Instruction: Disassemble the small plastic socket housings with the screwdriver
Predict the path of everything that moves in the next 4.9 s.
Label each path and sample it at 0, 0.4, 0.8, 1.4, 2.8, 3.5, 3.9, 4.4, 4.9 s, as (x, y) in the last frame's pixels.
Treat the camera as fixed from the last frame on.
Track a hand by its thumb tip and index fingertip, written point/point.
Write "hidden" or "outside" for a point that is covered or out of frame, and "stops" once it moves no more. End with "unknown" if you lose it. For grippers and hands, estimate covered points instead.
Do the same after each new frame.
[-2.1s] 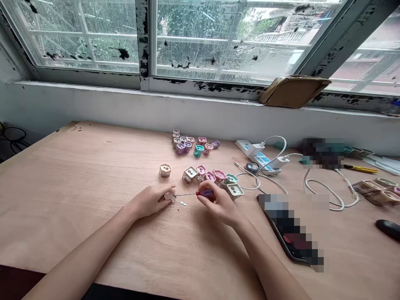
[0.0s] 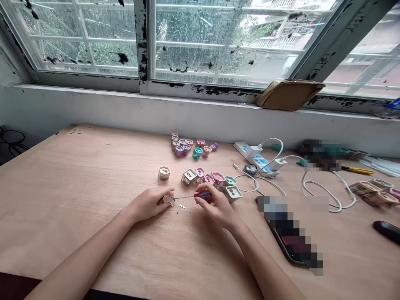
purple-handled screwdriver: (194, 196) (197, 197) (195, 204) (195, 203) (198, 201) (198, 200) stops
tiny dark screw: (177, 212) (177, 212) (177, 212) (177, 212) (180, 210) (180, 209) (181, 209) (183, 204) (184, 204)
right hand: (194, 194)/(196, 194) (199, 190)/(202, 194) (193, 197)/(198, 202) (194, 197)/(198, 201) (198, 192)/(203, 197) stops

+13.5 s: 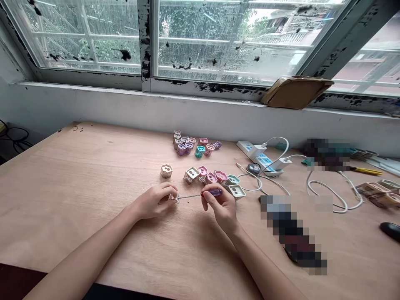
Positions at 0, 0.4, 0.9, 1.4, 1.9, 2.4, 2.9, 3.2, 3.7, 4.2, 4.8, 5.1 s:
purple-handled screwdriver: (201, 194) (206, 196) (204, 196) (206, 195) (205, 195) (203, 196) (204, 198) (208, 196) (208, 191) (207, 192) (204, 186) (205, 186)
right hand: (205, 190)/(204, 193) (207, 188)/(208, 194) (205, 188)/(205, 194) (209, 187)/(209, 193) (209, 188)/(209, 193) (204, 190)/(206, 194) (205, 190)/(209, 195) (212, 187)/(213, 192) (216, 186)/(211, 188) (216, 183)/(208, 186) (208, 188)/(208, 185) (208, 189)/(208, 185)

